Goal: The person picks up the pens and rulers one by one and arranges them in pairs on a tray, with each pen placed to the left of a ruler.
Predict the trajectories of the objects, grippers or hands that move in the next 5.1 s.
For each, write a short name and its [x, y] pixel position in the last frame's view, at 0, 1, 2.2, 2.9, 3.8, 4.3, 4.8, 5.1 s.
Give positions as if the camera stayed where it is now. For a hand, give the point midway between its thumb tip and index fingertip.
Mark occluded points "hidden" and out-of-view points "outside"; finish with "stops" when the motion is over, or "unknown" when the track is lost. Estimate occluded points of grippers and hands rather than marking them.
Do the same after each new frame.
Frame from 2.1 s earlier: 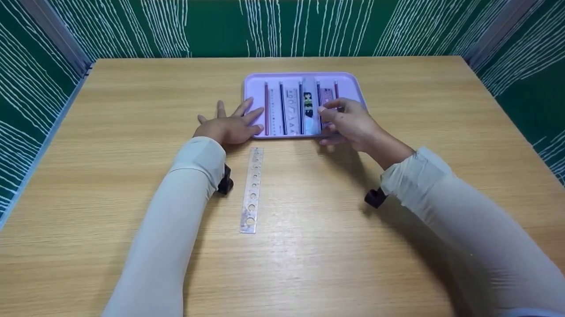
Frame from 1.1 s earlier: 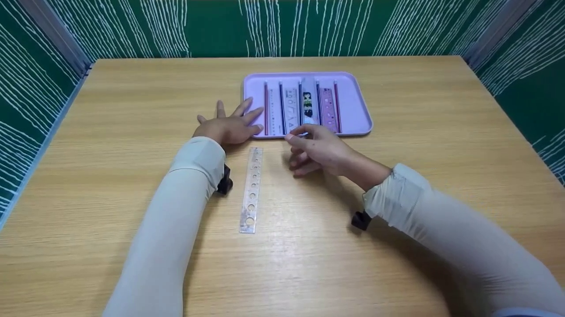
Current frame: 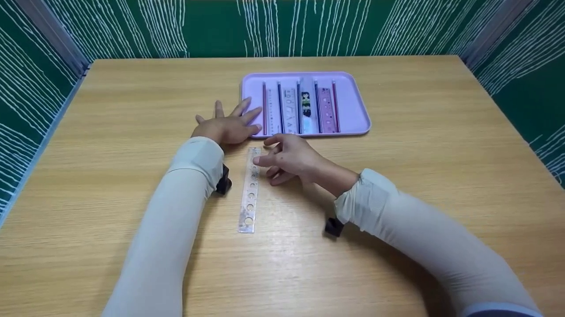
clear stencil ruler with round holes: [251, 188] [253, 188] [259, 194] [259, 194] [259, 193] [259, 194] [261, 193] [262, 189]
right hand: [269, 152] [269, 161] [279, 157] [278, 166] [279, 162] [280, 169] [281, 166] [282, 159]

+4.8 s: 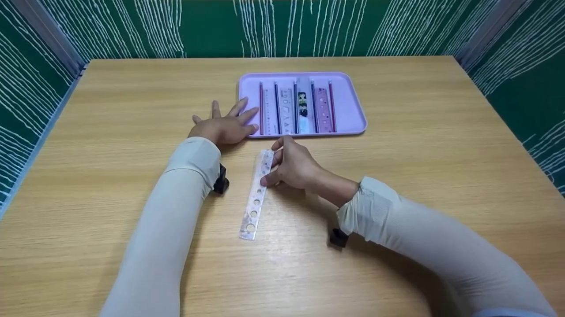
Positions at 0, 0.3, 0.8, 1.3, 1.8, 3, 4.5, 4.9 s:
clear stencil ruler with round holes: [258, 193] [258, 189] [265, 184] [274, 183] [278, 184] [295, 158] [322, 147] [330, 146]
right hand: [278, 165] [279, 159] [280, 154] [285, 151] [290, 160] [305, 155] [333, 141] [340, 140]

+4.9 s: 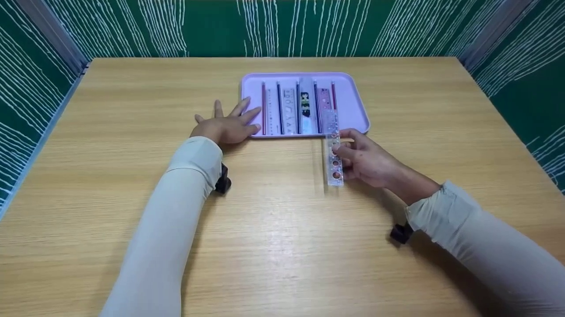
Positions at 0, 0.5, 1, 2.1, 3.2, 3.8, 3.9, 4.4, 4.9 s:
clear stencil ruler with round holes: [333, 147] [341, 143] [349, 139] [354, 119] [353, 99] [350, 100] [349, 100] [346, 104] [343, 106]
right hand: [343, 141] [350, 138] [358, 133] [365, 111] [365, 89] [362, 92] [361, 91] [359, 95] [357, 100]

